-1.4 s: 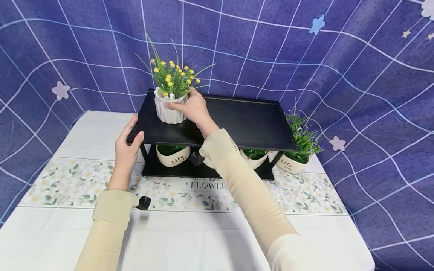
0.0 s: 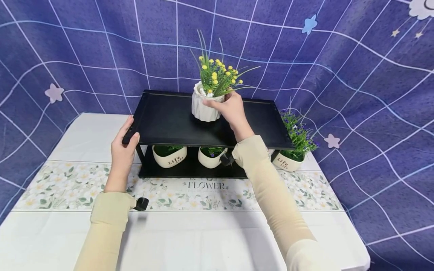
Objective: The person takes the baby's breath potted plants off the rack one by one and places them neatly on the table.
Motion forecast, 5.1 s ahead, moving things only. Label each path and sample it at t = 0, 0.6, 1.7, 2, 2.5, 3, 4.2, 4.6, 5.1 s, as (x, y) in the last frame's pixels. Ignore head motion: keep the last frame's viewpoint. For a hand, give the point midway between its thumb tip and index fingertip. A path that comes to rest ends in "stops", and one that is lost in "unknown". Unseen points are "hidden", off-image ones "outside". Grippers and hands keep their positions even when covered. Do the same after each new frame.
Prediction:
white ribbed pot with yellow flowers: (207, 99) (227, 102) (280, 112) (292, 117) (304, 129) (312, 139) (309, 160) (304, 165) (298, 169)
right hand: (205, 94) (224, 98) (277, 110) (292, 120) (305, 126) (315, 137) (315, 157) (307, 163) (299, 168)

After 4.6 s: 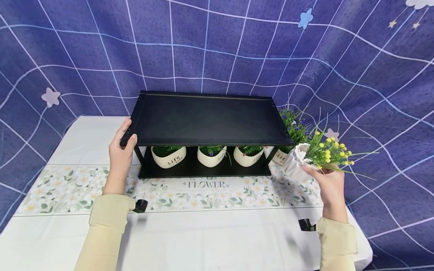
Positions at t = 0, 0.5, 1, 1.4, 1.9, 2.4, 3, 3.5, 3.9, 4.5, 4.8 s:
white ribbed pot with yellow flowers: (302, 161) (297, 165) (293, 168) stops
right hand: (305, 159) (298, 165) (294, 170) (291, 175) (289, 174) (289, 171) (292, 168) (296, 167) (320, 154) (308, 131) (291, 130)

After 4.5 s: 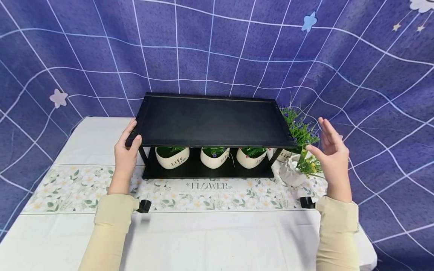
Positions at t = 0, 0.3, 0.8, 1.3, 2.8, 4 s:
left hand: (133, 128) (133, 128) (133, 128) (133, 128) (137, 152) (153, 153)
right hand: (311, 133) (295, 132) (283, 133) (278, 133) stops

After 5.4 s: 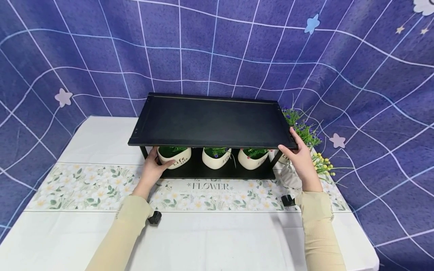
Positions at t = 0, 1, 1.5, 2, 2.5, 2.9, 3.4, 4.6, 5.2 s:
cream pot with pink flowers: (174, 157) (172, 159) (168, 163) (163, 169) (157, 174) (146, 179) (129, 180) (114, 164) (114, 160)
left hand: (163, 151) (160, 157) (155, 163) (149, 170) (141, 175) (129, 179) (107, 180) (92, 167) (95, 163)

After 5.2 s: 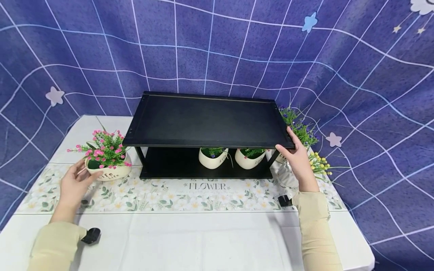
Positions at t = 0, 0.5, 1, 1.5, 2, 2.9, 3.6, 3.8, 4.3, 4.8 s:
cream pot with pink flowers: (108, 160) (110, 156) (114, 146) (116, 141) (117, 136) (119, 132) stops
left hand: (88, 164) (93, 162) (97, 151) (100, 144) (103, 138) (106, 139) (107, 143) (108, 145) (118, 154) (149, 157)

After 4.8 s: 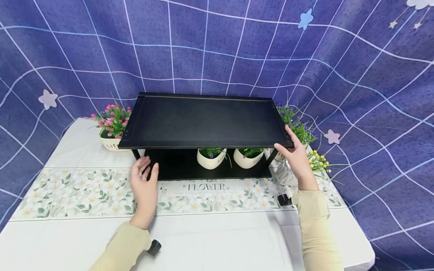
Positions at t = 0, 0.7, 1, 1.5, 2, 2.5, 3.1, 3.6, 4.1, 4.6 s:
left hand: (146, 159) (179, 156) (187, 156) (196, 155) (200, 154) (203, 154) (205, 153) (203, 154) (201, 158) (199, 163)

